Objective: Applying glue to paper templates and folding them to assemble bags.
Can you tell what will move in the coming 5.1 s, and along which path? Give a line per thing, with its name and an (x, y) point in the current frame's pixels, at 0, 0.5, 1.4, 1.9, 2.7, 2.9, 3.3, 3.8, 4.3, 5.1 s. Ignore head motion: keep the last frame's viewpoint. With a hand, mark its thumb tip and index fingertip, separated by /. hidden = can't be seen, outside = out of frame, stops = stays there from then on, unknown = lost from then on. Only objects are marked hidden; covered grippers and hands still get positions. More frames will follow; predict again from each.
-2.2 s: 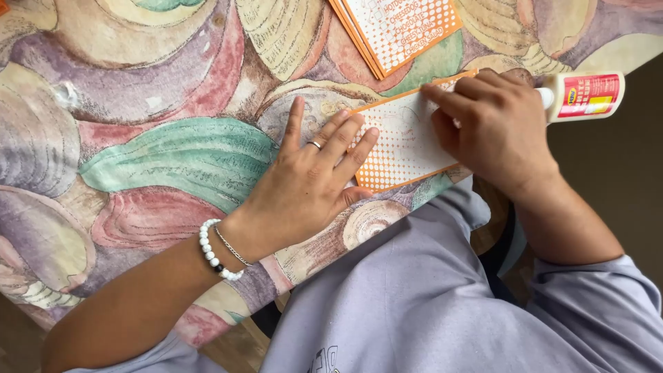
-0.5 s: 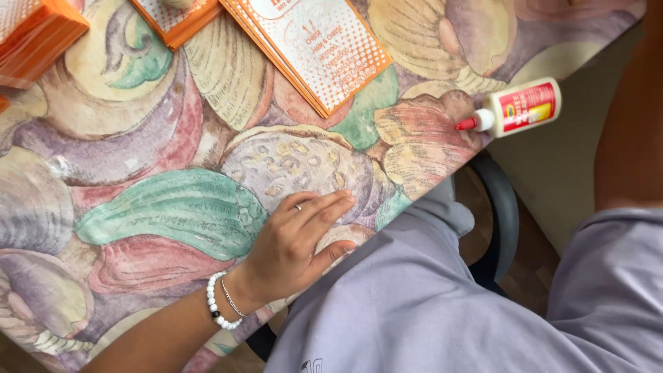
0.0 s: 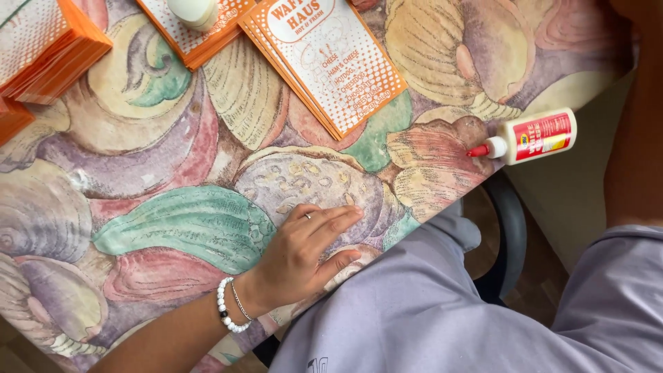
white glue bottle with red nozzle: (534, 137) (534, 137) (534, 137) (534, 137) (524, 148) (532, 129) (526, 79) (488, 161) (416, 196) (431, 196)
orange and white paper bag template: (331, 57) (331, 57) (281, 107) (313, 106) (337, 129) (341, 129) (343, 128) (337, 130) stops
left hand: (361, 254)/(362, 215) (340, 168)/(327, 112) (135, 91)/(125, 80) (311, 160)/(330, 120) (345, 188)/(362, 142) (349, 189)/(363, 141) (349, 189)/(367, 142) (345, 203)/(370, 154) stops

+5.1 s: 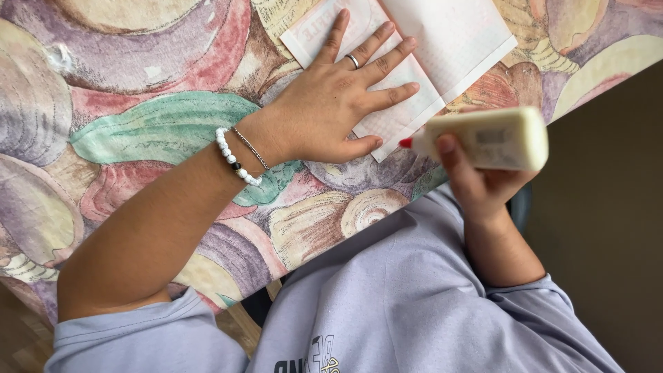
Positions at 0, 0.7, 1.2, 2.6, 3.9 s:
white glue bottle with red nozzle: (485, 140) (467, 147) (493, 131) (564, 88) (481, 164)
left hand: (378, 146)/(417, 88) (382, 144)/(418, 88) (382, 144)/(419, 87) (383, 142)/(420, 88) (403, 158)/(433, 111)
right hand: (444, 138)/(468, 120) (428, 145)/(448, 130) (459, 124)/(489, 112) (527, 81)/(563, 88) (438, 169)/(456, 145)

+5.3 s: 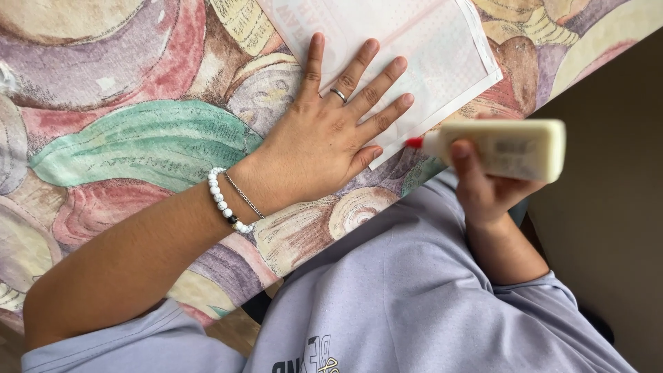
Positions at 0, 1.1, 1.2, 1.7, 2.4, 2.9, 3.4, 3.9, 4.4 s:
white glue bottle with red nozzle: (499, 148) (599, 90) (581, 98) (589, 93) (649, 55) (637, 16) outside stops
orange and white paper bag template: (383, 44) (388, 43) (389, 41) (386, 42) (382, 47) (391, 61) (422, 90) (450, 167) (431, 171)
left hand: (384, 154)/(415, 99) (384, 154)/(417, 97) (384, 155)/(417, 97) (384, 155)/(416, 98) (384, 156)/(413, 102) (376, 155)/(406, 138) (371, 159)/(398, 144) (338, 71)/(353, 114) (396, 131)/(396, 134)
right hand: (463, 143)/(547, 153) (570, 81)/(619, 95) (549, 90)/(605, 102) (563, 84)/(603, 95) (648, 37)/(628, 52) (605, 2)/outside (442, 42)/outside (542, 115)/(488, 107) (514, 161)/(473, 97)

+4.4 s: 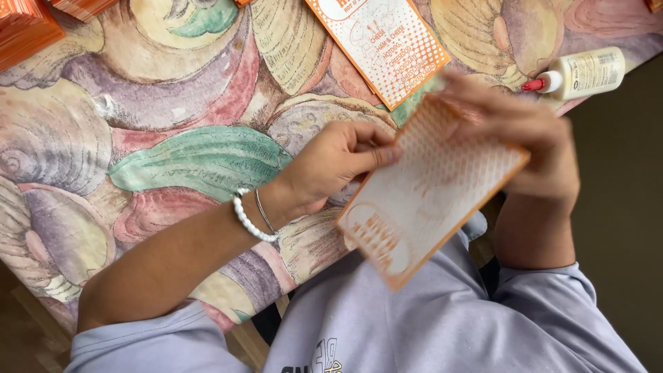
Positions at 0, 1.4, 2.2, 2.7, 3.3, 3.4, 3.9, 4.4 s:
orange and white paper bag template: (430, 186) (418, 175) (407, 99) (440, 116) (443, 127) (444, 126) (444, 134) (424, 143)
left hand: (401, 156)/(401, 159) (390, 127)/(392, 117) (321, 65)/(325, 31) (360, 84)/(355, 82) (360, 86)/(361, 85) (360, 86)/(363, 83) (357, 85)/(353, 76) (396, 191)/(395, 143)
right hand: (490, 174)/(459, 129) (459, 127)/(537, 35) (452, 126)/(517, 34) (491, 103)/(573, 29) (494, 101)/(588, 30) (495, 101)/(589, 30) (477, 97)/(501, 52) (416, 129)/(395, 119)

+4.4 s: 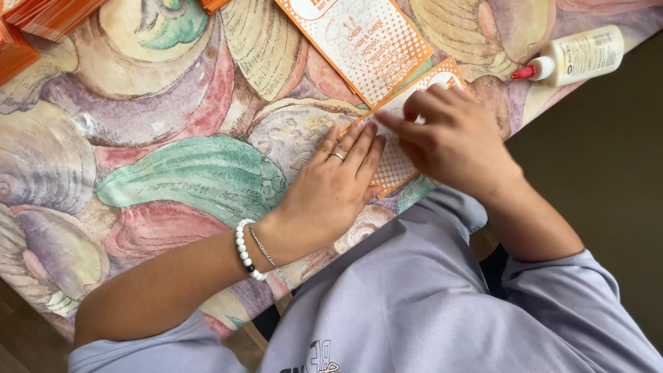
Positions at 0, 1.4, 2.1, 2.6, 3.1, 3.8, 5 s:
white glue bottle with red nozzle: (580, 56) (580, 56) (580, 56) (580, 56) (580, 56) (580, 56) (656, 46)
orange and white paper bag template: (404, 140) hidden hidden outside stops
orange and white paper bag template: (357, 39) (357, 39) (357, 39) (357, 29) (372, 55) (368, 99) (388, 73)
left hand: (385, 188)/(382, 139) (397, 199)/(408, 161) (387, 184)/(404, 148) (371, 139)/(366, 75) (286, 68)/(301, 55) (349, 156)/(368, 111) (372, 139)/(397, 99)

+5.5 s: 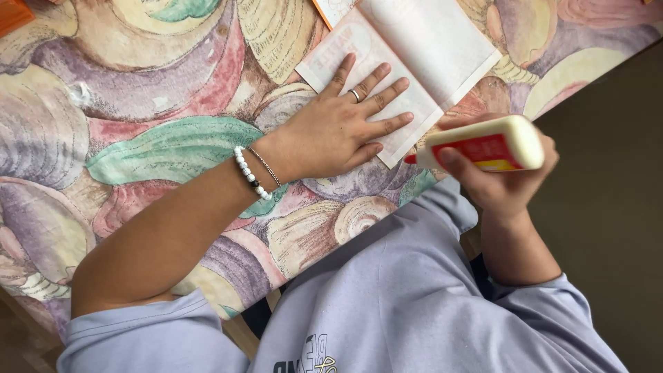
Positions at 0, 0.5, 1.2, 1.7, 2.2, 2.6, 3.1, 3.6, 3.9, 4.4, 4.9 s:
white glue bottle with red nozzle: (482, 145) (486, 140) (460, 158) (474, 150) (510, 122) (496, 133) (523, 110) (599, 97) (608, 105) (503, 136) (500, 134)
orange and white paper bag template: (400, 62) (402, 68) (404, 67) (406, 68) (407, 67) (407, 67) (407, 69) (398, 79) (420, 70) (430, 53) (421, 59)
left hand: (386, 149)/(414, 117) (390, 155)/(416, 112) (390, 156)/(416, 113) (393, 157)/(418, 112) (392, 156)/(419, 110) (391, 155)/(418, 112) (390, 157)/(418, 112) (356, 107)/(388, 83) (398, 129)/(430, 84) (406, 137)/(432, 106) (399, 141)/(426, 109)
right hand: (438, 144)/(458, 129) (452, 136)/(468, 126) (426, 158)/(467, 143) (446, 150)/(522, 147) (486, 111)/(534, 110) (472, 122)/(491, 115) (504, 100)/(549, 105) (630, 94)/(609, 72) (618, 94)/(586, 95) (472, 128)/(490, 118) (471, 124)/(508, 119)

